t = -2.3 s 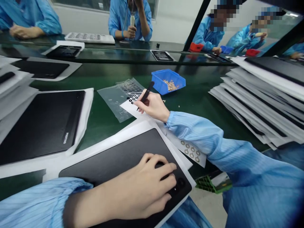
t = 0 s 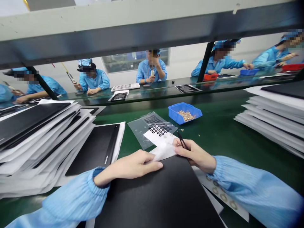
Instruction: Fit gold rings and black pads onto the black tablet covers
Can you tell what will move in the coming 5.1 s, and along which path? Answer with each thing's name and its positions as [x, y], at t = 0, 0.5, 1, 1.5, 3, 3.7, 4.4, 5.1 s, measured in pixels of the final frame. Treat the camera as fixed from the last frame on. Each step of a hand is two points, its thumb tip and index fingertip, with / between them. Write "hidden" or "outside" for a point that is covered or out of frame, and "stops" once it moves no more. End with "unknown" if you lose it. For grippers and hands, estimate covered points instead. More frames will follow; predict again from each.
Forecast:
black tweezers: [182, 141] [182, 137] [207, 124] [214, 155] [234, 217] [236, 218] outside outside
black tablet cover on white foam sheet: [157, 199] [117, 161] [97, 142] [100, 141] stops
black tablet cover on white foam sheet: hidden [145, 207] [145, 207] [145, 207] [138, 209] [140, 208] [143, 206] [145, 205]
gold ring: hidden hidden hidden [201, 161] outside outside outside outside
right hand: [172, 150]/[178, 150] [172, 135]/[175, 143] [195, 117]/[191, 134] [205, 149]/[210, 153] [222, 208]/[223, 219] [221, 210]/[224, 221] [223, 219]/[225, 223] [227, 227]/outside

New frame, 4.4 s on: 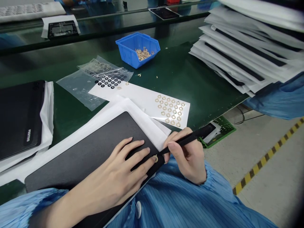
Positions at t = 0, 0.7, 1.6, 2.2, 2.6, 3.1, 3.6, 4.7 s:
black tweezers: [185, 140] [186, 142] [187, 146] outside [140, 12] [110, 61] [107, 75] [104, 71]
black tablet cover on white foam sheet: [96, 169] [95, 169] [95, 169] [65, 181] stops
gold ring: [155, 158] [154, 157] [154, 159] [136, 46] hidden hidden hidden hidden
clear plastic film: [85, 85] [85, 85] [85, 85] [85, 85] [85, 85] [85, 85] [86, 81] [84, 77]
left hand: [143, 172]/[155, 160] [143, 173]/[157, 161] [143, 170]/[151, 156] [130, 125]/[133, 124] [85, 94]/[84, 100] [77, 96]/[72, 98] [83, 88]/[86, 91] [97, 75]/[100, 79]
right hand: [169, 142]/[170, 145] [171, 146]/[170, 149] [167, 151]/[169, 150] [137, 5]/[145, 11] [132, 17]/[133, 18] [107, 66]/[109, 63] [103, 83]/[110, 85] [103, 80]/[106, 84]

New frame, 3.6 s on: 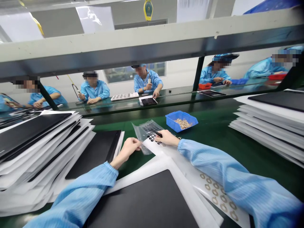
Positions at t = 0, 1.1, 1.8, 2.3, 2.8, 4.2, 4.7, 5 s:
black tweezers: [157, 134] [157, 132] [158, 133] [177, 150] outside outside outside outside
black tablet cover on white foam sheet: [143, 208] [143, 208] [143, 208] [143, 208] [143, 208] [154, 218] stops
black ring pad: hidden hidden [159, 142] [173, 167] outside outside stops
left hand: [142, 139]/[142, 141] [151, 133]/[152, 135] [152, 136]/[151, 137] [144, 149]/[135, 155] [180, 205]/[168, 209] outside outside outside
right hand: [154, 138]/[157, 140] [154, 137]/[155, 139] [153, 135]/[156, 138] [174, 167]/[177, 169] outside outside outside outside

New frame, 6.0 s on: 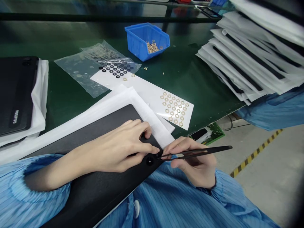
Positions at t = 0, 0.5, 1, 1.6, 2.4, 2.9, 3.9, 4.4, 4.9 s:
black tweezers: [196, 153] [201, 145] [138, 62] [114, 53] [143, 68] [146, 124] [149, 56] [172, 49] [177, 83]
black tablet cover on white foam sheet: [93, 165] [94, 165] [97, 168] [110, 158] [112, 152] [106, 159] outside outside outside
black ring pad: [158, 155] [157, 156] [157, 157] [157, 157] [157, 157] [111, 126] outside hidden hidden
left hand: [144, 151]/[159, 155] [145, 149]/[158, 153] [145, 152]/[155, 152] [144, 150]/[154, 148] [113, 101]/[109, 110] [107, 98]/[104, 108] outside outside [158, 105]/[160, 101]
right hand: [167, 163]/[171, 155] [172, 148]/[175, 147] [117, 79]/[125, 84] [102, 63]/[112, 73] [131, 79]/[145, 92] [136, 133]/[140, 130] [135, 59]/[142, 75] [156, 44]/[156, 76] [169, 76]/[172, 84]

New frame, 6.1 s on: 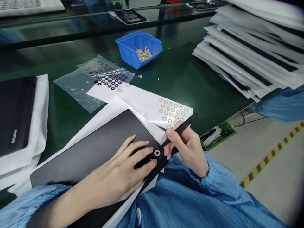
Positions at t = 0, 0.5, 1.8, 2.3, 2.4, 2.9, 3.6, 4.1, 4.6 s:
black tweezers: [179, 131] [179, 131] [185, 136] [188, 135] [188, 136] [190, 138] [198, 21] [134, 10] [103, 74]
black tablet cover on white foam sheet: [101, 165] [100, 165] [99, 163] [99, 163] [99, 162] [99, 162] [98, 167] [98, 176] [98, 176]
gold ring: [157, 153] [157, 153] [156, 151] [157, 151] [157, 150] [157, 151] [155, 71] [135, 47] hidden
left hand: [142, 170]/[157, 163] [142, 170]/[157, 163] [142, 163]/[159, 157] [139, 161]/[158, 156] [143, 165]/[158, 155] [146, 164]/[157, 152] [142, 159]/[151, 149] [136, 147]/[142, 139] [81, 90]/[81, 96]
right hand: [166, 129]/[172, 138] [166, 129]/[172, 138] [175, 139]/[175, 138] [175, 139]/[175, 139] [175, 139]/[175, 139] [174, 142]/[175, 143] [170, 36]/[174, 42] [129, 25]/[128, 30] [96, 80]/[100, 78]

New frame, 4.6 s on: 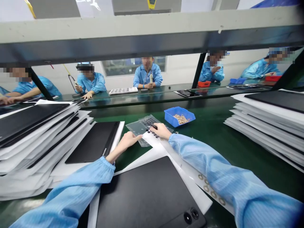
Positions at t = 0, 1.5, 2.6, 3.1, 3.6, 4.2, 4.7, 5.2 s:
black tweezers: [153, 126] [159, 124] [199, 198] [232, 198] [224, 200] [228, 204] [225, 204] [225, 204]
black tablet cover on white foam sheet: [147, 198] [147, 198] [147, 198] [149, 192] [149, 189] [148, 191] stops
black ring pad: hidden [156, 132] [194, 212] [195, 208] [196, 203] [195, 205] stops
left hand: [140, 134]/[138, 137] [139, 132]/[136, 132] [171, 178]/[167, 179] [182, 203]/[194, 205] [181, 205]/[196, 211] [181, 205]/[193, 211] stops
right hand: [149, 129]/[150, 128] [155, 132]/[158, 134] [199, 211]/[206, 218] [220, 188]/[213, 210] [204, 206]/[209, 204] [202, 210]/[210, 207] stops

